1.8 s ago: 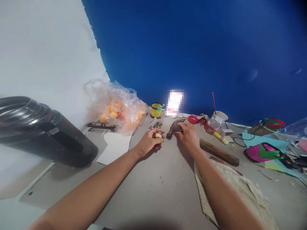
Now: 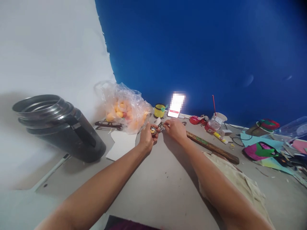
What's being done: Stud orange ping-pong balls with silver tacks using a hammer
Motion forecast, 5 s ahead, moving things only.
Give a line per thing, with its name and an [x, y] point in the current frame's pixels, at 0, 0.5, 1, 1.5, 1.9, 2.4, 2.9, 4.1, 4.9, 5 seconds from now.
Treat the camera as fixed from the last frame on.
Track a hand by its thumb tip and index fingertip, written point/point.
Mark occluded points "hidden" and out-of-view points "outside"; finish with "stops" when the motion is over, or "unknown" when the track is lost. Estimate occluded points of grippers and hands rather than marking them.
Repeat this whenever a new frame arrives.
tack-studded orange ping-pong ball: [153, 131] [154, 131] [154, 132] [154, 131] [154, 131] [154, 131] [158, 135] [167, 135] stops
left hand: [150, 119]/[155, 127] [151, 120]/[156, 128] [151, 120]/[157, 128] [151, 119]/[157, 128] [151, 119]/[157, 128] [152, 119]/[156, 128] [156, 122]/[161, 131] [170, 140]/[170, 133] stops
right hand: [165, 125]/[164, 126] [161, 126]/[161, 127] [160, 126]/[160, 127] [160, 123]/[161, 123] [160, 123]/[160, 124] [159, 125]/[157, 124] [164, 132]/[162, 132] [172, 136]/[172, 137] stops

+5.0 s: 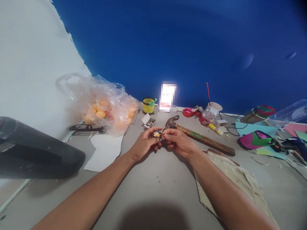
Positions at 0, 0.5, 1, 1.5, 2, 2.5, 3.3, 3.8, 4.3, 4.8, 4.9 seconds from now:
left hand: [161, 140]/[163, 130] [163, 139]/[163, 131] [165, 141]/[164, 131] [165, 141]/[164, 132] [165, 141]/[162, 131] [165, 140]/[160, 132] [166, 140]/[160, 131] [166, 140]/[164, 131] [159, 135]/[162, 131] [160, 139]/[158, 129] [158, 137]/[156, 127]
right hand: [164, 136]/[164, 136] [164, 136]/[165, 136] [163, 137]/[164, 136] [162, 137]/[164, 137] [161, 138]/[164, 138] [160, 137]/[163, 138] [161, 136]/[164, 136] [165, 131]/[167, 136] [174, 128]/[174, 125] [177, 128]/[179, 124] [178, 125]/[179, 123]

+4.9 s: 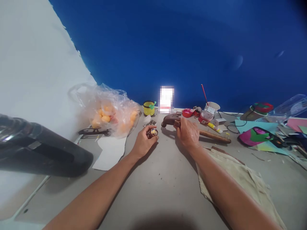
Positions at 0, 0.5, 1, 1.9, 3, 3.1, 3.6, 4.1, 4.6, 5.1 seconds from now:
wooden-handled claw hammer: [195, 131] [183, 127] [183, 131] [183, 127] [184, 133] [184, 129] [183, 132] [186, 129] [197, 141] [197, 141]
left hand: [158, 137]/[156, 128] [156, 136]/[154, 129] [155, 136]/[153, 129] [155, 136]/[154, 125] [153, 137]/[154, 130] [152, 136]/[154, 129] [150, 137]/[152, 125] [152, 136]/[151, 122] [157, 136]/[156, 128] [157, 135]/[155, 131]
right hand: [177, 125]/[178, 123] [171, 126]/[170, 124] [167, 128]/[168, 130] [170, 126]/[171, 126] [168, 129]/[167, 128] [170, 127]/[170, 127] [167, 128]/[166, 129] [171, 125]/[171, 124] [175, 130]/[174, 128] [174, 128]/[173, 127]

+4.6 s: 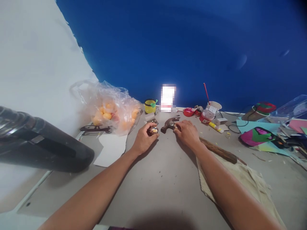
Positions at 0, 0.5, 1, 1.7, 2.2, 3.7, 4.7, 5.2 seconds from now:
tack-studded orange ping-pong ball: [153, 130] [152, 128] [142, 127] [140, 126] [139, 124] [145, 129] [149, 130] [142, 127]
small box of silver tacks: [152, 120] [152, 120] [152, 120] [146, 124] [147, 125] [152, 126] [155, 125] [148, 126]
left hand: [158, 134]/[157, 126] [158, 133]/[157, 129] [143, 121]/[143, 124] [134, 116]/[144, 121] [146, 128]/[143, 120] [151, 131]/[150, 128] [152, 134]/[154, 125] [149, 128]/[146, 121]
right hand: [176, 129]/[175, 127] [175, 126]/[174, 126] [154, 121]/[154, 123] [152, 123]/[155, 126] [149, 123]/[153, 126] [157, 122]/[156, 124] [157, 119]/[156, 120] [164, 133]/[165, 133]

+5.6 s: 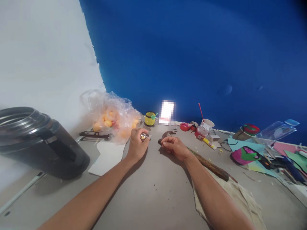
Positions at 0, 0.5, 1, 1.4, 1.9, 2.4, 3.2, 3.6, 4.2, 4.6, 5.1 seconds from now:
tack-studded orange ping-pong ball: [143, 136] [153, 145] stops
left hand: [147, 139]/[147, 134] [158, 149]/[158, 146] [160, 148]/[160, 144] [160, 151]/[161, 143] [160, 149]/[159, 144] [161, 151]/[162, 147] [162, 151]/[161, 149] [160, 149]/[160, 148] stops
right hand: [162, 144]/[162, 144] [162, 142]/[163, 143] [162, 142]/[163, 143] [162, 142]/[163, 142] [162, 146]/[162, 146] [161, 148]/[161, 148] [159, 148]/[160, 148] [157, 148]/[159, 148] [159, 148]/[159, 150] [159, 147]/[159, 150] [157, 147]/[158, 147]

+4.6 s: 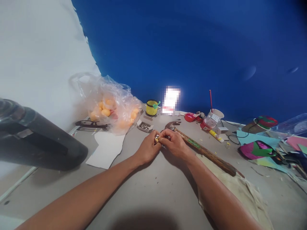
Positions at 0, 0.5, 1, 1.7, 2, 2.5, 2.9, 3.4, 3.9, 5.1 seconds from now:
wooden-handled claw hammer: [200, 149] [200, 149] [200, 149] [200, 149] [200, 149] [200, 149] [200, 148] [200, 147] [196, 132] [189, 132]
left hand: [160, 143]/[160, 141] [161, 143]/[160, 141] [163, 143]/[163, 140] [163, 138]/[164, 140] [159, 128]/[164, 139] [167, 143]/[166, 137] [167, 147]/[167, 138] [167, 145]/[167, 137] [163, 142]/[161, 133] [159, 141]/[157, 137]
right hand: [161, 139]/[161, 142] [159, 139]/[160, 139] [158, 137]/[162, 137] [163, 130]/[166, 137] [163, 130]/[166, 138] [170, 127]/[171, 131] [173, 133]/[175, 130] [174, 132]/[176, 130] [178, 126]/[178, 123] [173, 128]/[171, 126]

